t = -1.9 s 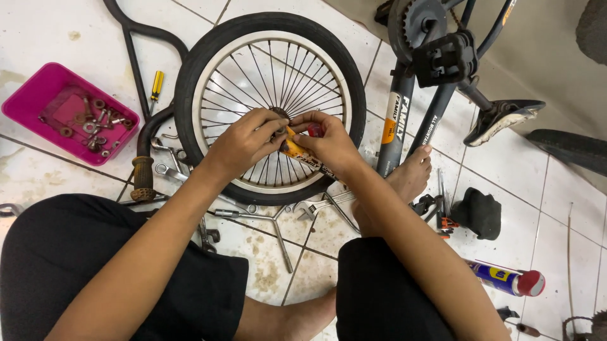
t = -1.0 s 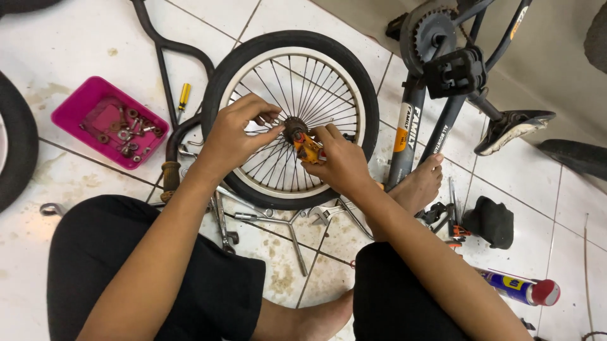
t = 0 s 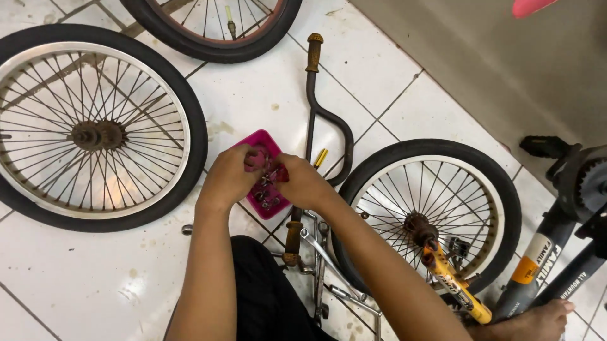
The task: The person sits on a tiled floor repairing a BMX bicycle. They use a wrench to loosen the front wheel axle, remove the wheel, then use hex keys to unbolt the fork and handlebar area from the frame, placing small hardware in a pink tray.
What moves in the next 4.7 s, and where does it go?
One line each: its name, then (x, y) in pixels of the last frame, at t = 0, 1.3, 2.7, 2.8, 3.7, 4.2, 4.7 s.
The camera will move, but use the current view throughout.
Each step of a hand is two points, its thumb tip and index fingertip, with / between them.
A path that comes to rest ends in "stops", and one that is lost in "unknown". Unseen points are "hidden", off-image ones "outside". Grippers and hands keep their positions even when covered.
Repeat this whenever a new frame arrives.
small bicycle wheel with black tire and white rim: (427, 223) (423, 222) (398, 182) (396, 173) (394, 148) (434, 131) (432, 131)
stubby red-handled screwdriver: (281, 175) (338, 176) (320, 140) (318, 134) (292, 122) (316, 133) (347, 163)
left hand: (261, 171)/(256, 156) (358, 197)/(333, 183) (350, 160)/(327, 145) (347, 158)/(325, 143) (333, 134)/(310, 126) (348, 140)/(331, 135) (371, 175)/(346, 176)
right hand: (278, 185)/(273, 170) (418, 218)/(457, 209) (406, 242)/(457, 244) (419, 236)/(459, 246) (441, 200)/(443, 203) (466, 180)/(457, 185) (459, 186)/(442, 186)

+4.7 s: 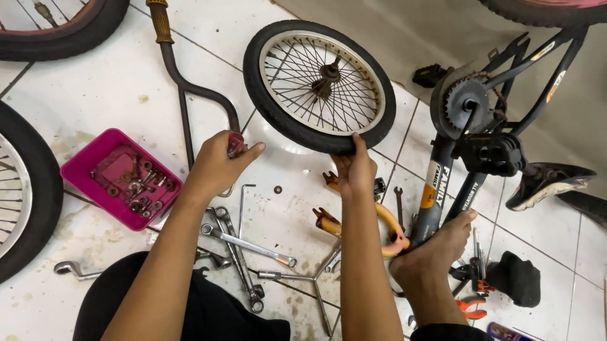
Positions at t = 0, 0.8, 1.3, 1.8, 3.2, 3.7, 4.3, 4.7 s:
stubby red-handled screwdriver: (234, 144) (208, 166) (141, 166) (276, 180) (255, 179) stops
small rusty washer: (278, 189) (254, 189) (178, 200) hidden hidden hidden hidden hidden
left hand: (263, 150)/(239, 158) (221, 177)/(205, 187) (156, 175)/(149, 175) (284, 187)/(271, 187) (267, 187)/(252, 188) stops
right hand: (357, 136)/(346, 140) (250, 195)/(257, 182) (181, 203)/(180, 197) (488, 228)/(456, 226) (500, 240)/(463, 233) (497, 239)/(460, 233) (489, 233)/(458, 229) (474, 235)/(451, 232)

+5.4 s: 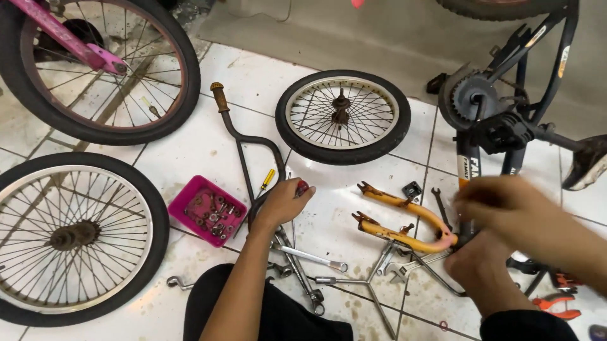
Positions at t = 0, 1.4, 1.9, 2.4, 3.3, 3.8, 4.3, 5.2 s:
stubby red-handled screwdriver: (302, 188) (335, 250) (412, 324) (406, 251) (352, 199) (334, 188) stops
orange bicycle fork: (405, 221) (405, 221) (405, 221) (408, 220) (386, 220) (369, 207) stops
left hand: (314, 189)/(302, 196) (355, 248)/(335, 263) (449, 338)/(401, 329) (433, 253)/(399, 271) (368, 201)/(346, 210) (350, 187)/(332, 200) stops
right hand: (455, 205)/(455, 203) (349, 239)/(342, 224) (415, 301)/(400, 279) (401, 276)/(405, 242) (380, 221)/(385, 219) (365, 216)/(375, 213) (372, 212)/(376, 206) (367, 214)/(379, 205)

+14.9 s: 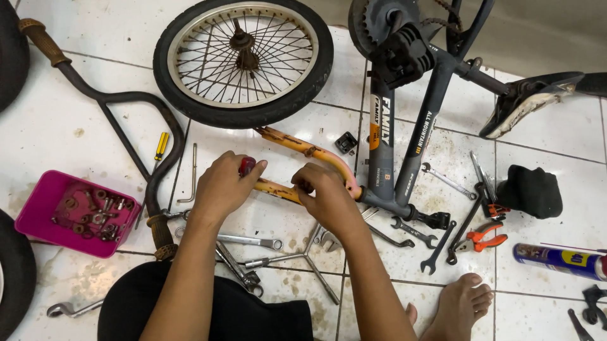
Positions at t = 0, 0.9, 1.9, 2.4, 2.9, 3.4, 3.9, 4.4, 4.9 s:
stubby red-handled screwdriver: (247, 166) (246, 166) (247, 163) (246, 165) (254, 164) (292, 227) (281, 225) stops
small metal bolt: hidden hidden hidden hidden (316, 185) (315, 197) (310, 184) (295, 164) hidden
left hand: (267, 164)/(249, 182) (267, 165)/(246, 184) (267, 162)/(249, 178) (266, 164)/(248, 181) (276, 170)/(258, 173) (275, 229)/(273, 221) (306, 182)/(304, 168) (292, 163)/(296, 164) (284, 157)/(287, 160)
right hand: (296, 190)/(297, 183) (293, 189)/(300, 185) (298, 188)/(300, 183) (304, 196)/(297, 186) (321, 191)/(321, 177) (319, 202)/(317, 190) (314, 191)/(319, 180) (297, 172)/(305, 161) (304, 147)/(312, 147)

